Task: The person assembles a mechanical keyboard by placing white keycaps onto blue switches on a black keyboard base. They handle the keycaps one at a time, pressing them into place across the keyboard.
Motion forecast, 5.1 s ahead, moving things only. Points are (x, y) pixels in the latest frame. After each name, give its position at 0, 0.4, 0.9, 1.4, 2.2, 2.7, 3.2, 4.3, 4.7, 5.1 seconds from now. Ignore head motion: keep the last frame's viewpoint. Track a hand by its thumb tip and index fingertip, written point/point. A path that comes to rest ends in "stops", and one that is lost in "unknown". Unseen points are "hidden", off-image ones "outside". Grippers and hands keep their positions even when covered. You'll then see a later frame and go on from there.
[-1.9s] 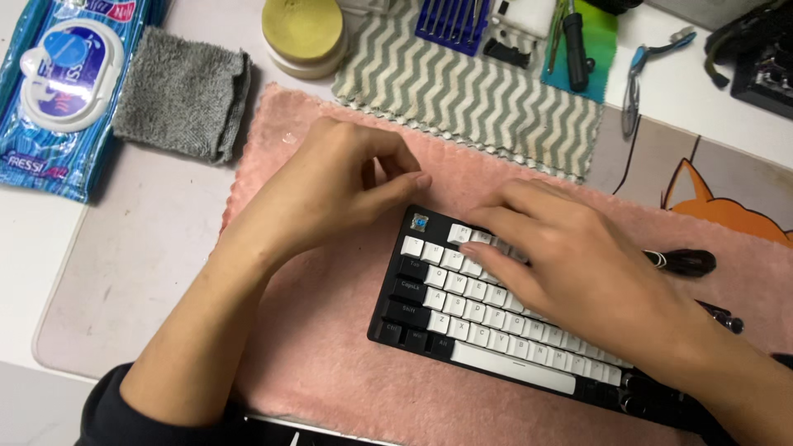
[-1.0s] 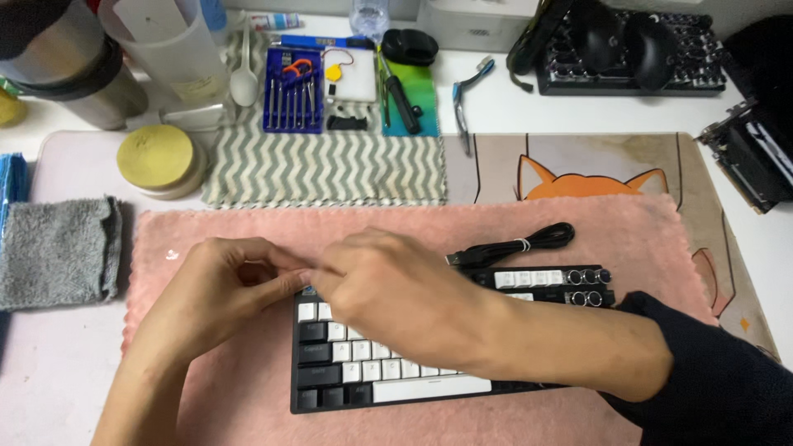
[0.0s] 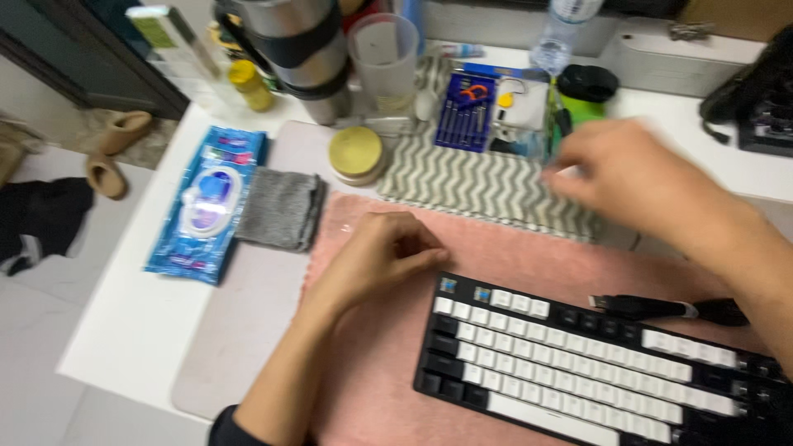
blue and grey toothbrush: (548, 155) (465, 193) stops
white keycap: (501, 299) (501, 299) (501, 299) (501, 299) (496, 297) (575, 227) (641, 169) (637, 171) (636, 169) (634, 166)
left hand: (448, 258)/(441, 258) (441, 245)/(436, 248) (451, 259)/(452, 256) (440, 271)/(453, 270) (442, 276)/(449, 273) stops
right hand: (544, 181)/(553, 180) (520, 190)/(520, 176) (606, 165)/(610, 169) (544, 213)/(536, 203) (497, 313)/(510, 307) (655, 178)/(652, 173) (641, 173)/(637, 141) (637, 173)/(628, 153) (619, 202)/(596, 174) (518, 320)/(511, 297)

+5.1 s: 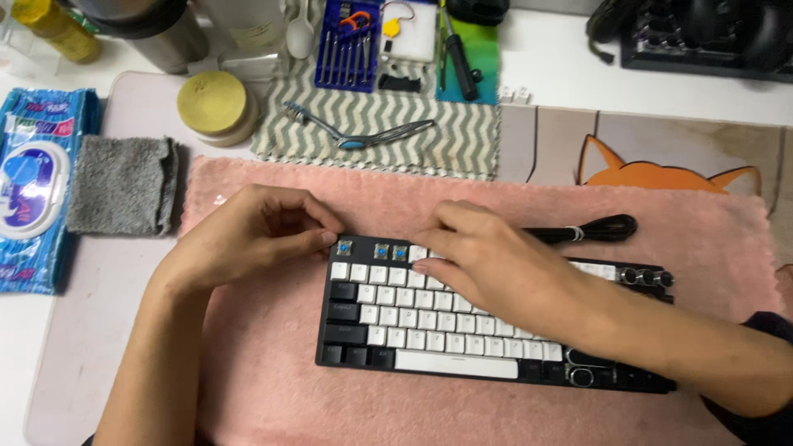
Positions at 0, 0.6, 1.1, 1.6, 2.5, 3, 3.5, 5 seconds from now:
white keycap: (418, 253) (419, 249) (482, 162) (532, 92) (539, 95) stops
black keycap: (466, 258) (466, 258) (466, 258) (466, 258) (466, 258) (464, 254) (546, 117) (574, 97)
right hand: (414, 272)/(408, 249) (420, 269)/(424, 255) (509, 142)/(508, 133) (537, 96)/(536, 82) (561, 87)/(549, 72) (469, 269)/(463, 251) (565, 114)/(530, 129) (482, 275)/(504, 263)

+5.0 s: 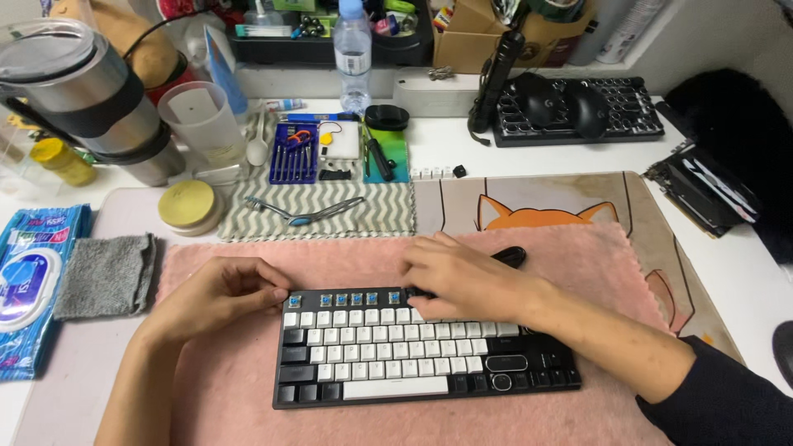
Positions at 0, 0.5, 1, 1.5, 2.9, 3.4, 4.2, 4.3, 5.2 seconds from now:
bundled black USB cable: (508, 256) (508, 256) (478, 266) (451, 267) (478, 266) stops
black keycap: (410, 294) (488, 169) (472, 170) stops
black keycap: (426, 293) (426, 293) (426, 293) (426, 293) (471, 183) (486, 169) hidden hidden (478, 169)
left hand: (282, 297)/(294, 289) (283, 299)/(298, 278) (355, 297)/(362, 288) (367, 294)/(370, 288) (366, 292)/(367, 287) stops
right hand: (407, 304)/(423, 293) (489, 170)/(487, 171) (480, 261)/(465, 253) (465, 265)/(459, 255) (480, 195)/(474, 185) (491, 171)/(486, 162) (460, 168)/(457, 161) (460, 167)/(458, 163) (438, 301)/(430, 290)

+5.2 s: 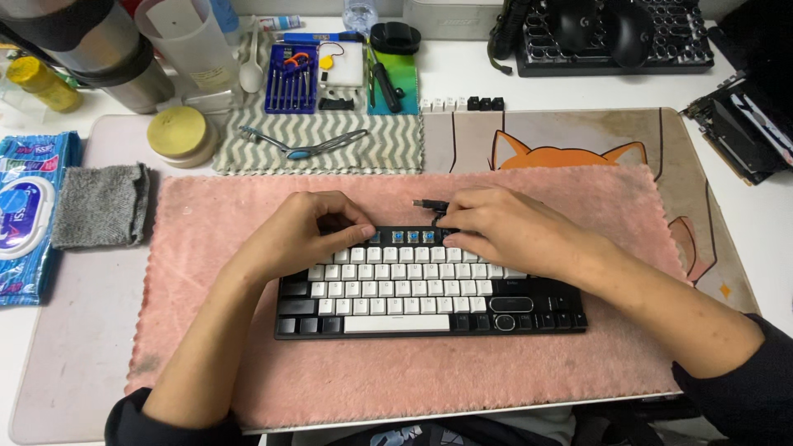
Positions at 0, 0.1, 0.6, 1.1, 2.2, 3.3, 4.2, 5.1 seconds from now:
black keycap: (447, 234) (449, 232) (537, 96) (510, 103) stops
white keycap: (469, 234) (469, 234) (469, 234) (469, 234) (484, 196) (524, 102) stops
white keycap: (486, 234) (486, 234) (486, 234) (486, 234) (486, 234) (486, 234) (490, 234) (535, 103)
right hand: (447, 243)/(439, 232) (452, 243)/(450, 236) (536, 100)/(536, 85) (512, 105)/(508, 89) (491, 207)/(493, 200) (523, 106)/(522, 93) (488, 239)/(502, 233) (535, 105)/(530, 96)

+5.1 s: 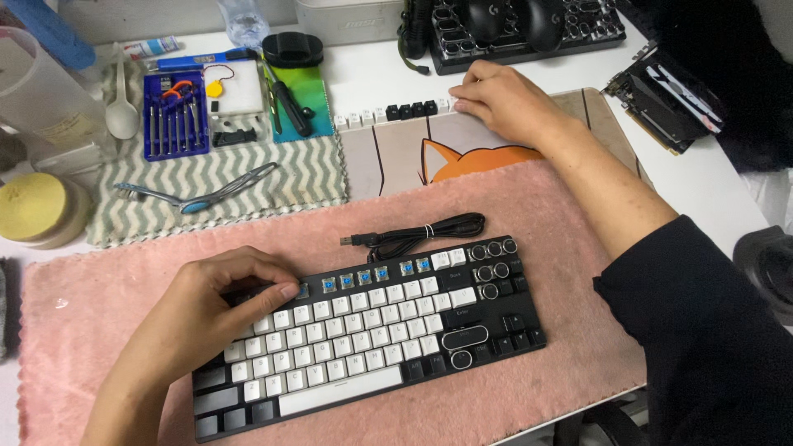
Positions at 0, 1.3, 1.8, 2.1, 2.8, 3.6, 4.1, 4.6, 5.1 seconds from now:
white keycap: (440, 260) (450, 235) (435, 262) (439, 260) (466, 101) stops
white keycap: (457, 256) (457, 256) hidden hidden hidden (476, 97) stops
left hand: (292, 291)/(299, 290) (293, 290)/(298, 291) (294, 290)/(299, 290) (293, 291)/(299, 291) (290, 288)/(294, 292) (288, 289)/(294, 291) (238, 257)/(247, 272) (181, 284)/(193, 274) (195, 306)/(204, 291)
right hand: (455, 106)/(448, 95) (458, 251)/(450, 228) (446, 268)/(429, 247) (448, 266)/(434, 247) (472, 104)/(465, 90) (473, 87)/(463, 83) (471, 92)/(467, 90) (389, 116)/(361, 108) (195, 352)/(194, 324)

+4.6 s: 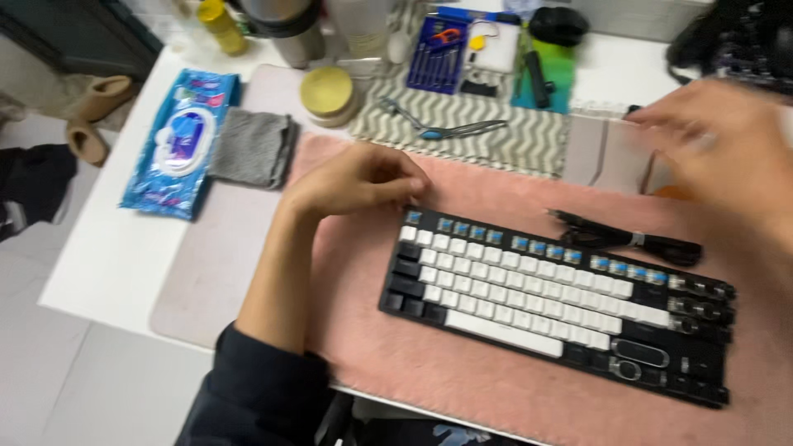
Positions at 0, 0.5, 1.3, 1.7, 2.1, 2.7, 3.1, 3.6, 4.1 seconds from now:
white keycap: (408, 233) (412, 231) (424, 194) (589, 138) (581, 117) stops
white keycap: (424, 237) (424, 237) (424, 237) (424, 237) (424, 237) (424, 237) (424, 234) (604, 142) (600, 118)
left hand: (423, 188)/(428, 185) (417, 210)/(423, 203) (420, 212)/(427, 203) (421, 213)/(432, 200) (423, 212)/(433, 198) (418, 201)/(424, 196) (417, 208)/(422, 200) (418, 209)/(426, 205) (426, 209)/(431, 203)
right hand: (655, 112)/(627, 96) (408, 243)/(413, 223) (458, 206)/(450, 205) (590, 144)/(592, 133) (582, 126)/(578, 102) (444, 242)/(438, 223) (425, 240)/(431, 235) (606, 148)/(609, 138) (598, 129)/(599, 98)

